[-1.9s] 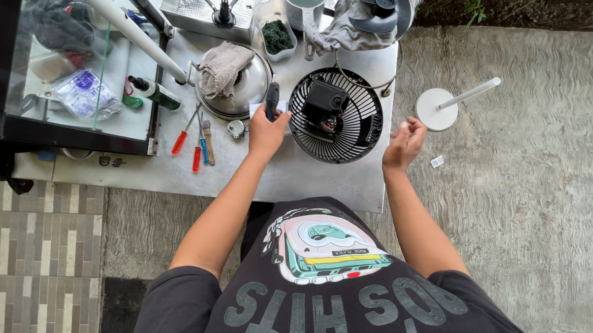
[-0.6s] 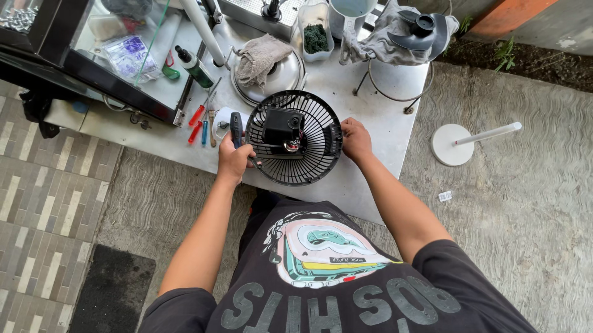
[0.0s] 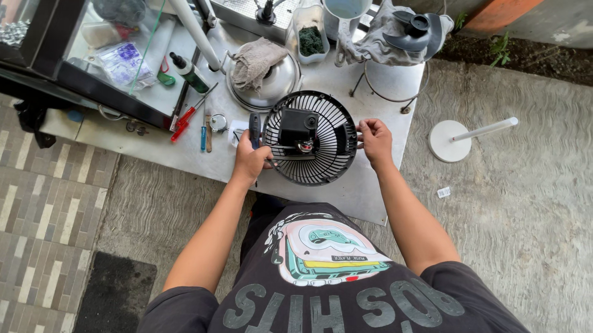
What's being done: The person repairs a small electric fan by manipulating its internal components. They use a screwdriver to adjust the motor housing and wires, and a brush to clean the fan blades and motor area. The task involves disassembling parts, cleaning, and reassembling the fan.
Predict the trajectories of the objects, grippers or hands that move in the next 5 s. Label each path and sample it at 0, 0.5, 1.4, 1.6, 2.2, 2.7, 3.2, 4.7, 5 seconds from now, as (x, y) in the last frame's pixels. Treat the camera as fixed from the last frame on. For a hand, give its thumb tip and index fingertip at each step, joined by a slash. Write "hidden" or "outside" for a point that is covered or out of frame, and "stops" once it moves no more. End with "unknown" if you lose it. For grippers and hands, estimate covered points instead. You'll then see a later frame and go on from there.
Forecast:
black fan grille with motor housing: (309, 138) (335, 126) (334, 168) (334, 168) (334, 168) (334, 168) (334, 168) (338, 115) (337, 113)
dark electric screwdriver: (255, 131) (283, 117) (237, 122) (196, 129) (77, 105) (107, 105) (278, 123) (368, 120) hidden
small silver screw: hidden hidden (280, 113) (238, 106) (83, 90) hidden hidden hidden hidden
left hand: (268, 149)/(263, 136) (296, 130)/(291, 123) (230, 141)/(241, 124) (191, 146)/(202, 131) (82, 124)/(90, 100) (105, 125)/(116, 105) (270, 136)/(275, 115) (308, 118)/(326, 91) (318, 107)/(332, 94)
right hand: (361, 122)/(360, 124) (387, 127)/(390, 128) (283, 119)/(288, 99) (240, 113)/(249, 90) (100, 92)/(85, 87) (120, 86)/(111, 76) (278, 128)/(284, 114) (371, 116)/(378, 104) (323, 133)/(339, 89)

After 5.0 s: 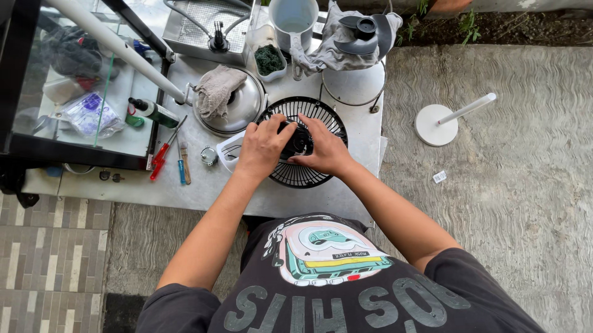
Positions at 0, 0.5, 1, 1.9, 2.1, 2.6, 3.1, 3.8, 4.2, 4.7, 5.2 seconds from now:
small wooden-handled brush: (185, 164) (185, 164) (185, 164) (188, 170) (190, 170) (191, 153) (234, 130) (308, 129) (302, 138) (304, 137) (296, 130)
left hand: (281, 138)/(293, 123) (283, 162)/(269, 136) (272, 161)/(273, 160) (200, 143)/(199, 143) (201, 142)/(199, 142) (202, 138)/(197, 137) (237, 122)/(235, 125) (296, 155)/(286, 123) (295, 154)/(287, 123) (293, 157)/(287, 125) (291, 156)/(293, 124)
right hand: (293, 161)/(301, 116) (299, 161)/(295, 127) (284, 160)/(288, 120) (208, 158)/(202, 150) (213, 158)/(207, 149) (218, 157)/(216, 148) (259, 147)/(259, 134) (305, 131)/(305, 125) (302, 138)/(303, 135) (307, 140)/(307, 139) (308, 135)/(303, 130)

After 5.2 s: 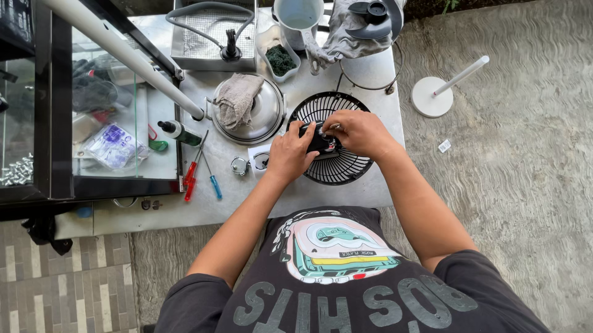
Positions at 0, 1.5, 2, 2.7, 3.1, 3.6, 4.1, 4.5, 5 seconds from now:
small wooden-handled brush: (333, 128) (342, 130) (344, 138) (346, 133) (343, 140) (340, 133) (340, 133) (338, 135) (334, 142)
left hand: (316, 155)/(314, 123) (312, 158)/(301, 123) (311, 159)/(302, 121) (311, 162)/(302, 124) (316, 159)/(305, 122) (316, 161)/(311, 127) (318, 157)/(314, 126) (315, 154)/(318, 123) (312, 154)/(321, 123)
right hand: (333, 132)/(328, 128) (338, 127)/(337, 122) (340, 137)/(338, 132) (339, 132)/(337, 128) (336, 141)/(332, 137) (335, 133)/(332, 127) (336, 134)/(334, 130) (333, 134)/(332, 132) (331, 142)/(329, 140)

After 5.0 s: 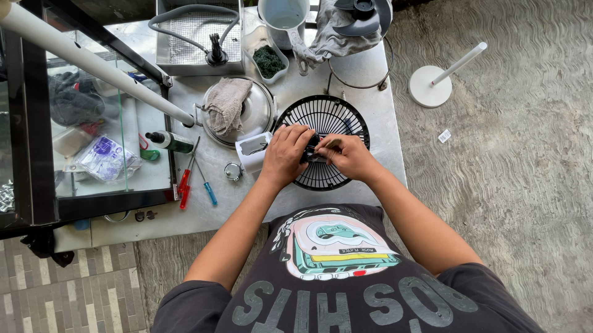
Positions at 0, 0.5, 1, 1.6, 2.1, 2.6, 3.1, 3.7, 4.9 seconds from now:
left hand: (306, 160)/(312, 130) (304, 161)/(312, 130) (307, 159)/(310, 129) (304, 157)/(305, 127) (305, 159)/(310, 129) (307, 154)/(311, 121) stops
right hand: (323, 149)/(322, 146) (320, 147)/(317, 142) (315, 149)/(311, 144) (324, 142)/(320, 136) (321, 145)/(319, 141) (326, 155)/(317, 150) (328, 143)/(324, 137) (327, 138)/(325, 131) (322, 147)/(320, 139)

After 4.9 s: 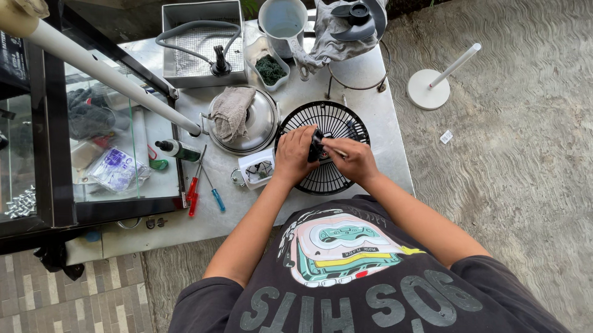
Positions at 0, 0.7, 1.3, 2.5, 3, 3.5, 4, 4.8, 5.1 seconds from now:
small wooden-handled brush: (334, 149) (341, 137) (328, 150) (327, 144) (335, 145) (333, 147) (336, 145) (328, 158) (331, 158)
right hand: (328, 147)/(326, 139) (333, 138)/(330, 136) (322, 153)/(324, 150) (324, 150)/(321, 146) (332, 152)/(332, 147) (330, 150)/(332, 147) (333, 149)/(337, 146) (328, 162)/(326, 157) (334, 160)/(331, 155)

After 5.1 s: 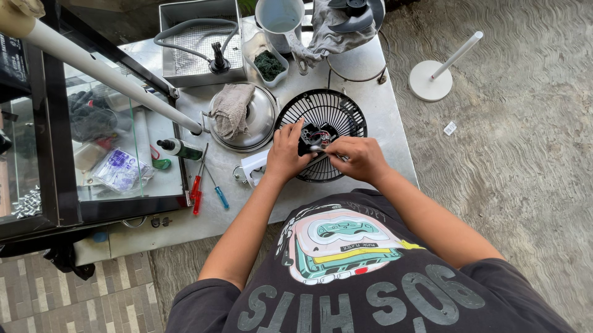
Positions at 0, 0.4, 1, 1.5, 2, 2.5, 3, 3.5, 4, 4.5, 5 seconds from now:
small wooden-handled brush: (328, 153) (331, 145) (331, 148) (327, 154) (318, 151) (319, 135) (323, 139) (321, 140) (322, 130) (324, 133) (338, 126)
left hand: (314, 157)/(301, 118) (308, 157)/(297, 120) (308, 157)/(297, 120) (306, 156)/(298, 119) (309, 158)/(299, 122) (309, 162)/(303, 125) (310, 165)/(304, 127) (307, 166)/(303, 123) (306, 161)/(310, 126) (302, 161)/(312, 127) (300, 158)/(315, 131)
right hand: (331, 154)/(328, 150) (330, 145)/(327, 143) (327, 148)/(325, 144) (324, 154)/(322, 150) (314, 154)/(310, 147) (320, 140)/(315, 134) (320, 139)/(316, 134) (323, 143)/(317, 137) (325, 137)/(321, 133) (327, 136)/(323, 134) (336, 131)/(335, 127)

